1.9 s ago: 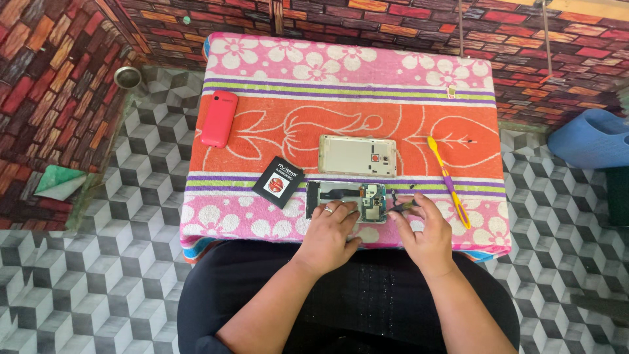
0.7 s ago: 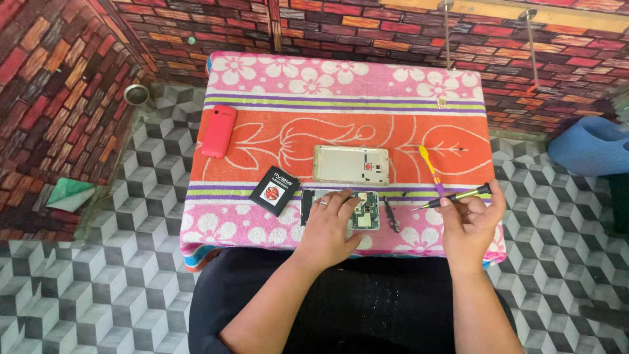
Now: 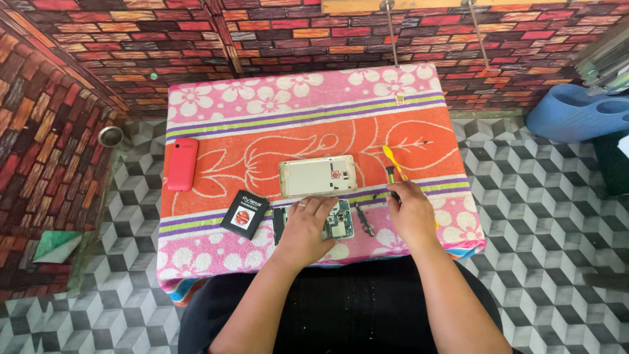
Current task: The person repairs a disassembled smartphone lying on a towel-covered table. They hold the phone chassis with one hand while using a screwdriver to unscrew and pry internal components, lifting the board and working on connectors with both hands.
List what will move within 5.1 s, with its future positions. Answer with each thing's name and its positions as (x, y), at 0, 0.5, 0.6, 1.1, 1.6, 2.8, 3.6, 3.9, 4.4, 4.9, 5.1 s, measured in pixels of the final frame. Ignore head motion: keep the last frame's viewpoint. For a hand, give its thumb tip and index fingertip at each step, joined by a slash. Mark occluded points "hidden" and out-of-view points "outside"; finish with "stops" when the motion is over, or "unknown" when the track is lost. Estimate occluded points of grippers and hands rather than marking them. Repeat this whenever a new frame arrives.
green phone circuit board: (339, 219) (356, 232) (353, 237) (353, 221) (345, 218) (352, 221) stops
left hand: (334, 244)/(334, 199) (352, 262)/(347, 219) (346, 256)/(355, 228) (346, 231)/(346, 232) (340, 225)/(340, 226) (349, 227)/(349, 223) stops
right hand: (389, 197)/(390, 186) (375, 227)/(367, 210) (374, 227)/(371, 217) (392, 215)/(385, 209) (388, 200)/(389, 195) (373, 230)/(376, 214) (367, 235)/(370, 220) (372, 232)/(371, 225) stops

